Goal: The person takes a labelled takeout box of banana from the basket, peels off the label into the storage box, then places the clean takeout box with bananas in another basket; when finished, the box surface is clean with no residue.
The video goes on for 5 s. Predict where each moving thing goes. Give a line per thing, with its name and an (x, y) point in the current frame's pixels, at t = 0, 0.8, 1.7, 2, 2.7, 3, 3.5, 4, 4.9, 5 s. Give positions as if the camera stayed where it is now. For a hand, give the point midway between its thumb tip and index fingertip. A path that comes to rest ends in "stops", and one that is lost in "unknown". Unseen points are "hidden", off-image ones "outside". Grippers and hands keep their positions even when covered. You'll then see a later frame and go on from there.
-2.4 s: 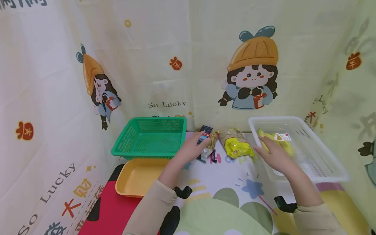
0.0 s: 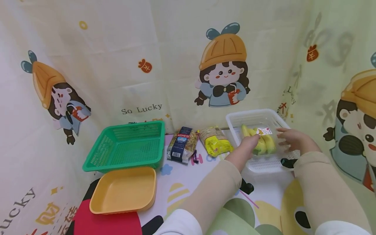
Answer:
clear plastic box of bananas: (261, 140) (258, 126) (219, 136) (210, 140) (202, 151) (203, 153) (203, 153) (201, 147) (197, 159) (198, 161)
white banana sticker label: (264, 131) (261, 116) (220, 127) (211, 131) (203, 142) (204, 144) (204, 144) (202, 140) (197, 154) (198, 157)
left hand: (258, 139) (249, 125) (202, 134) (192, 141) (180, 147) (180, 149) (173, 144) (164, 145) (170, 150) (170, 152)
right hand: (280, 132) (278, 117) (238, 130) (230, 134) (220, 121) (214, 124) (215, 126) (226, 130) (221, 141) (220, 143)

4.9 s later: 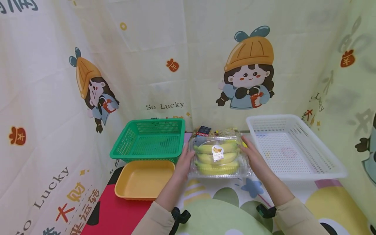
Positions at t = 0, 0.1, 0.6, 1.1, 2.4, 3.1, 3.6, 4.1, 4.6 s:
clear plastic box of bananas: (217, 157) (218, 160) (217, 169) (217, 170) stops
white banana sticker label: (217, 153) (218, 156) (217, 164) (217, 165) (217, 167) (217, 167) (217, 167) (217, 164) (218, 164)
left hand: (190, 147) (190, 149) (192, 156) stops
right hand: (242, 142) (241, 144) (238, 150) (236, 152) (224, 165) (221, 176) (221, 174) (222, 169) (223, 166)

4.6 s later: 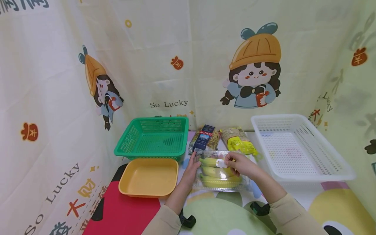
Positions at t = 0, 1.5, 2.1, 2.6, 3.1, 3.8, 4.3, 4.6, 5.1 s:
white banana sticker label: (222, 163) (225, 156) (225, 154) (223, 153) (223, 154) (224, 158) stops
orange plastic tray: (149, 178) (149, 178) (149, 178) (149, 178) (149, 178) (149, 178) (150, 176) (154, 176) (162, 176)
left hand: (197, 156) (197, 156) (196, 156) (198, 153) (178, 149) (113, 157) (128, 167) (132, 166) (138, 165)
right hand: (226, 165) (229, 157) (232, 155) (228, 154) (227, 154) (226, 160) stops

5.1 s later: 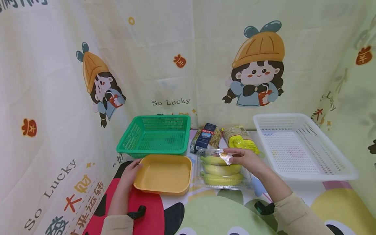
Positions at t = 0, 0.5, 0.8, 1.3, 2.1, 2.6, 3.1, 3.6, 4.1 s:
white banana sticker label: (226, 157) (213, 150) (193, 149) (168, 158) (157, 172) stops
right hand: (226, 157) (213, 151) (194, 150) (167, 159) (154, 172) (156, 174) (156, 174) (157, 173) (160, 172)

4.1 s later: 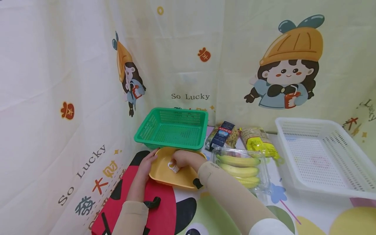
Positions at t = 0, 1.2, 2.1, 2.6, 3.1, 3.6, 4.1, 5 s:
left hand: (156, 153) (156, 153) (157, 153) (157, 153) (150, 152) (142, 148) (183, 150) (213, 152)
right hand: (175, 166) (176, 167) (233, 149) (255, 150) (261, 157) (261, 158) (261, 159) (264, 159)

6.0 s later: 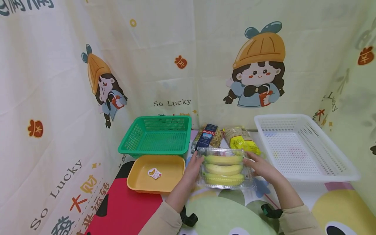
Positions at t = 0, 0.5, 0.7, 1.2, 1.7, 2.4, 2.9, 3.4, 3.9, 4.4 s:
clear plastic box of bananas: (224, 168) (221, 159) (219, 155) (213, 149) (207, 143) (194, 135) (182, 132) (172, 129) (166, 131) (163, 136)
left hand: (199, 154) (196, 145) (193, 141) (186, 136) (181, 134) (167, 128) (156, 125) (147, 122) unknown
right hand: (245, 157) (244, 146) (242, 142) (236, 140) (232, 133) (218, 128) (204, 126) (193, 123) (182, 122) (178, 124)

